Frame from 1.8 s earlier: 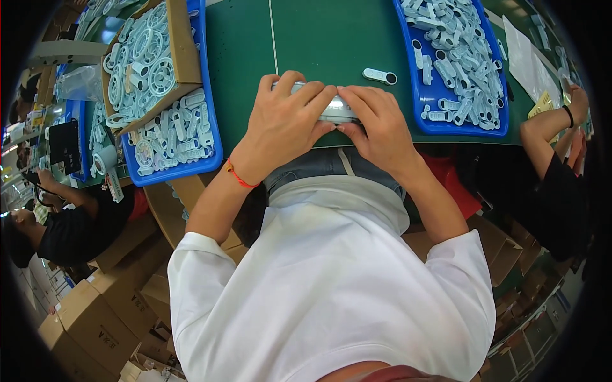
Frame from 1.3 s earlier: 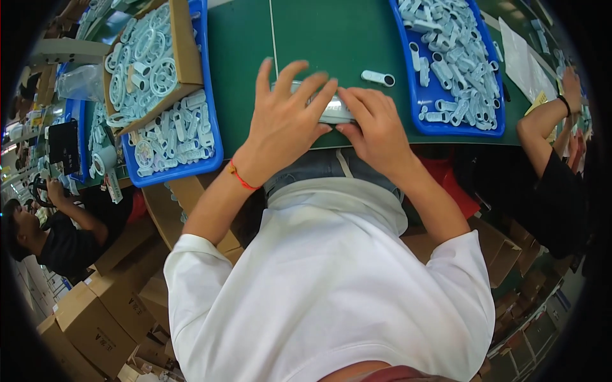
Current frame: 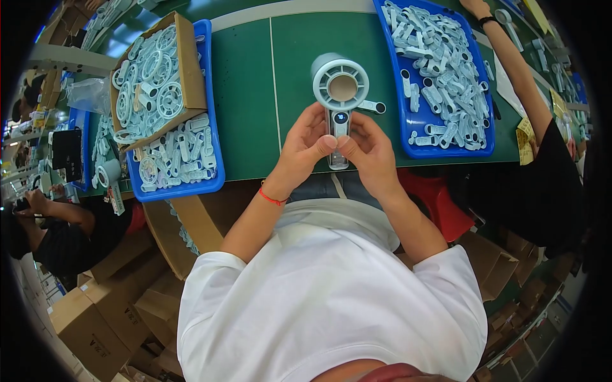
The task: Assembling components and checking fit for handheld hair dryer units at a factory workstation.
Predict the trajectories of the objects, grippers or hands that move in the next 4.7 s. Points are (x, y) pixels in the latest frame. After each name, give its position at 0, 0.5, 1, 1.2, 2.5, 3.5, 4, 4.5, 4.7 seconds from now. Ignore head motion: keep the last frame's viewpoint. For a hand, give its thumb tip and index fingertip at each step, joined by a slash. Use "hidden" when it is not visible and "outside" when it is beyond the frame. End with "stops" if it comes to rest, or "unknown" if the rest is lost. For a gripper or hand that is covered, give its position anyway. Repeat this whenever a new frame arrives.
pale blue handheld dryer unit: (339, 105) (340, 105) (343, 107) (341, 108) outside outside hidden hidden hidden
pale blue handheld dryer unit: hidden hidden hidden hidden outside outside (331, 97) (338, 101) (339, 104)
small pale blue handle cover plate: hidden hidden hidden hidden hidden (358, 148) (364, 118) (351, 128) (352, 128)
left hand: (337, 138)/(333, 99) (338, 138)/(334, 100) (334, 134)/(334, 102) (332, 132)/(334, 102) outside outside (352, 139)/(335, 106) (358, 153)/(325, 95) (355, 148)/(326, 96)
right hand: (340, 139)/(339, 115) (342, 140)/(339, 115) (345, 139)/(342, 115) (342, 140)/(339, 115) (425, 109)/(419, 89) (362, 155)/(354, 138) (368, 123)/(362, 96) (354, 131)/(359, 116) (352, 130)/(359, 119)

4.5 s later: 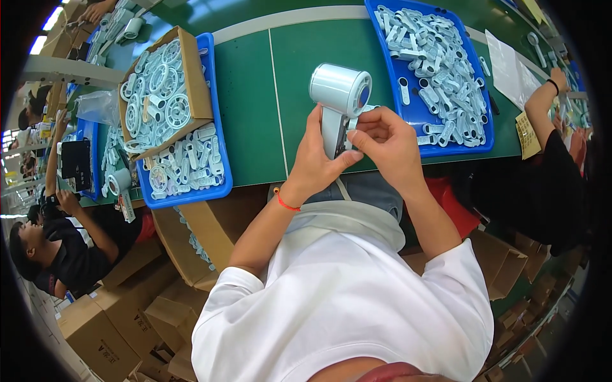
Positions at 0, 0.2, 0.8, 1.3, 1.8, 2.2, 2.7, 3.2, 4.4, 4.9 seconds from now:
pale blue handheld dryer unit: (338, 107) (339, 109) (347, 114) (315, 124) (321, 131) (322, 131) (347, 97) (353, 98) outside outside
small pale blue handle cover plate: (351, 132) (352, 132) (349, 138) hidden hidden hidden (357, 125) (361, 119) hidden hidden
left hand: (359, 155)/(325, 102) (356, 151)/(326, 102) (349, 150)/(338, 123) (321, 177)/(307, 162) (330, 151)/(333, 121) (330, 149)/(332, 120) (337, 149)/(316, 101) (352, 129)/(338, 97) outside (206, 1)/outside
right hand: (353, 135)/(358, 120) (351, 134)/(359, 123) (345, 136)/(338, 118) (338, 146)/(332, 105) (344, 153)/(340, 120) (346, 152)/(340, 119) (347, 142)/(353, 104) (356, 131)/(354, 104) (425, 119)/(422, 104) (423, 108)/(423, 86)

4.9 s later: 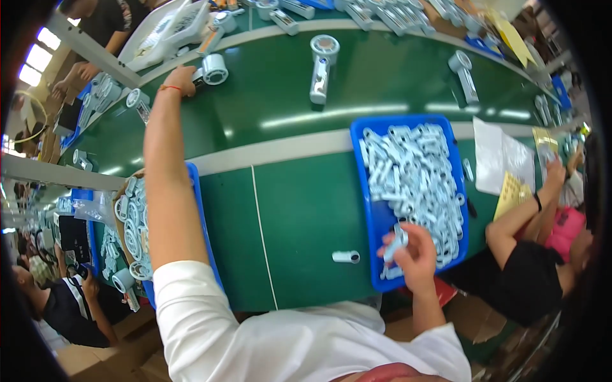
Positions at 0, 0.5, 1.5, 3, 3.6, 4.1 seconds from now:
pale blue handheld dryer unit: (207, 72) (289, 213) (318, 246) (312, 268) (299, 268) (355, 283)
small pale blue handle cover plate: (395, 244) (340, 265) (326, 269) hidden hidden hidden
left hand: (190, 90)/(194, 73) (317, 249)/(292, 201) (329, 278)/(311, 246) (317, 283)/(317, 268) (239, 299)/(236, 281) (286, 75)/(268, 58)
right hand: (394, 251)/(399, 225) (345, 265)/(338, 243) (325, 270)/(331, 249) (331, 285)/(329, 269) (320, 285)/(315, 262) (327, 289)/(330, 282)

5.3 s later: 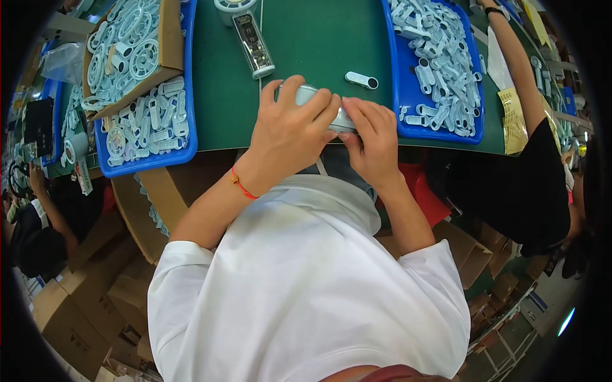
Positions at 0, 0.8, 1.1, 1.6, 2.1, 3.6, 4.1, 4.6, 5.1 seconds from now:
pale blue handheld dryer unit: (323, 110) (318, 96) (319, 61) outside outside stops
pale blue handheld dryer unit: outside outside outside outside outside (332, 77) (337, 78) (351, 83) (393, 141)
small pale blue handle cover plate: hidden (341, 125) (320, 89) hidden hidden hidden hidden hidden hidden
small pale blue handle cover plate: hidden hidden hidden (412, 71) (339, 116) (340, 111) (336, 109) hidden hidden
left hand: (329, 130)/(334, 99) (322, 139)/(257, 69) (353, 106)/(325, 63) outside outside (342, 130)/(312, 70) (336, 125)/(321, 81) (344, 128)/(333, 84) (279, 105)/(281, 105)
right hand: (343, 132)/(347, 102) (348, 131)/(356, 96) (412, 86)/(414, 75) (418, 86)/(415, 71) (348, 127)/(339, 111) (340, 114)/(348, 106) (338, 108)/(343, 98) (337, 109)/(338, 85) (329, 123)/(334, 109)

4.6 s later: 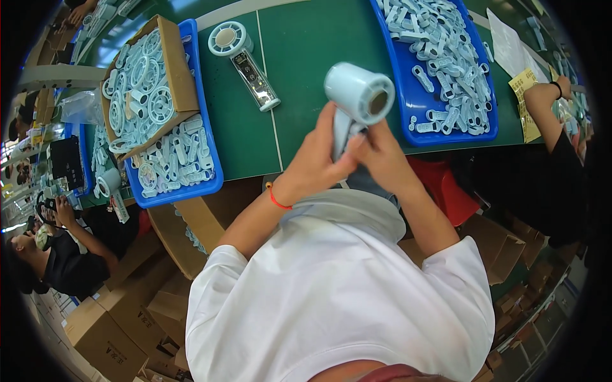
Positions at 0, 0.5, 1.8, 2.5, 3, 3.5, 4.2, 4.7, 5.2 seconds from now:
pale blue handheld dryer unit: (354, 107) (395, 163) (320, 130) (324, 53) outside outside stops
small pale blue handle cover plate: hidden hidden hidden hidden hidden (386, 95) (366, 129) (386, 119) (404, 117)
left hand: (356, 148)/(341, 105) (293, 134)/(295, 133) (331, 147)/(334, 117) (365, 95)/(334, 57) outside outside outside outside outside
right hand: (346, 132)/(346, 105) (338, 148)/(341, 136) (353, 144)/(346, 113) (403, 99)/(400, 76) (422, 90)/(411, 73) (387, 103)/(373, 82) (368, 135)/(360, 109) (386, 126)/(378, 102) (405, 124)/(401, 104)

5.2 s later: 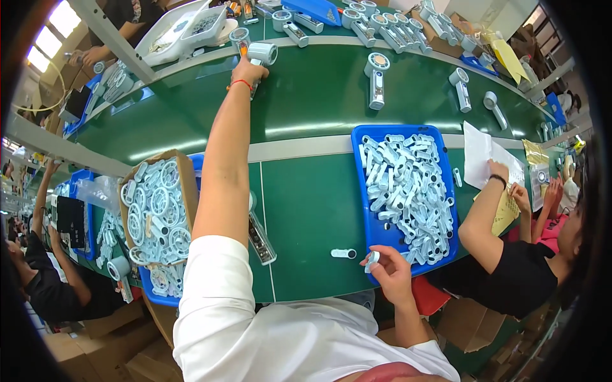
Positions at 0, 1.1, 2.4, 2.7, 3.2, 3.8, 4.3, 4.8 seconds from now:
pale blue handheld dryer unit: (260, 59) (317, 269) (322, 254) (324, 255) (342, 278) (292, 279) (302, 278) (301, 277)
small pale blue handle cover plate: (371, 261) (333, 268) (329, 270) (327, 269) hidden hidden hidden hidden
left hand: (266, 71)/(249, 55) (324, 280)/(317, 248) (332, 277)/(314, 242) (328, 279)/(319, 247) (326, 287)/(306, 251) (316, 319)/(319, 318) (310, 282)/(314, 265) (313, 282)/(314, 263)
right hand: (371, 267)/(370, 250) (336, 270)/(336, 253) (332, 269)/(336, 260) (328, 270)/(331, 259) (315, 289)/(322, 258) (311, 278)/(306, 258) (328, 279)/(320, 262) (323, 279)/(322, 261)

